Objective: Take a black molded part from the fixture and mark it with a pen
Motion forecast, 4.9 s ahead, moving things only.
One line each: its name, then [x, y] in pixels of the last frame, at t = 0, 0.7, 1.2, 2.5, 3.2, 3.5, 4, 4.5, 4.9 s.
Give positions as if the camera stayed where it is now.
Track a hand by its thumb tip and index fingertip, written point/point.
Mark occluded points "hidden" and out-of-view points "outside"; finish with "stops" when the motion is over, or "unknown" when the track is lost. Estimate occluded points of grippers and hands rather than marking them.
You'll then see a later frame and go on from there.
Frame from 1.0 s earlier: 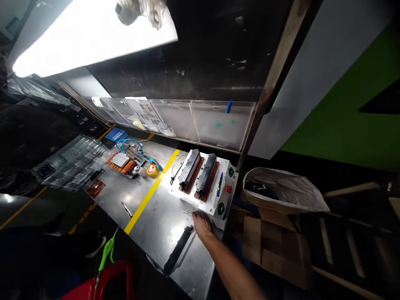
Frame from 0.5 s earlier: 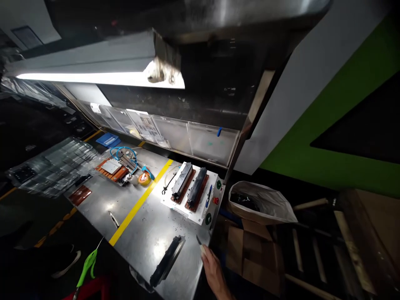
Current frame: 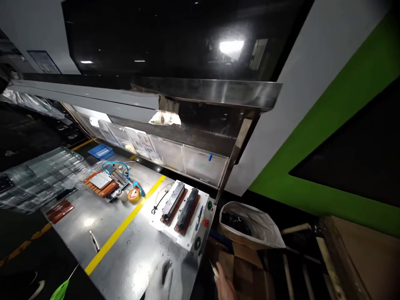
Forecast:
black molded plastic frame: [159, 279] [159, 279] [159, 279] [159, 279] [159, 279] [159, 279] [155, 284] outside outside
blue marker pen: [199, 219] [199, 219] [199, 219] [199, 219] [199, 219] [199, 219] [199, 219] [204, 217] [233, 289]
slim trimming knife: [214, 270] hidden hidden hidden hidden [213, 278] [186, 268] stops
left hand: [171, 268]/[172, 259] [189, 210]/[191, 202] [187, 210]/[191, 200] [184, 223]/[185, 213] [183, 222]/[185, 211] [181, 231]/[181, 221] outside/[147, 276] [144, 298]/[142, 281] outside
right hand: [217, 276]/[213, 263] [201, 208]/[193, 203] [201, 204]/[193, 201] [196, 220]/[187, 212] [197, 218]/[192, 209] [213, 276]/[212, 274] [199, 266]/[196, 267] [200, 222]/[204, 213] [224, 279]/[225, 274]

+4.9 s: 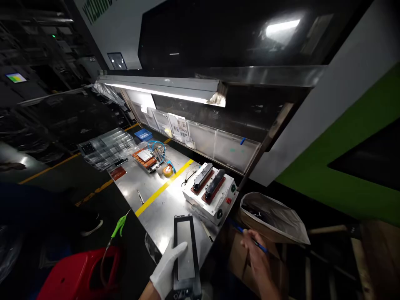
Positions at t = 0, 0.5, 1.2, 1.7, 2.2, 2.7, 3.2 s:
black molded plastic frame: [186, 257] outside outside outside [201, 287] [199, 290] [196, 289]
blue marker pen: [251, 239] outside outside outside hidden hidden hidden
left hand: [184, 241]/[183, 231] [209, 287]/[210, 254] outside/[211, 272] outside/[210, 264] [200, 251]/[192, 223] [198, 252]/[188, 224] [196, 253]/[189, 228]
right hand: [245, 229]/[245, 230] [244, 235]/[242, 240] [226, 238]/[223, 239] [241, 250]/[236, 244] outside outside outside

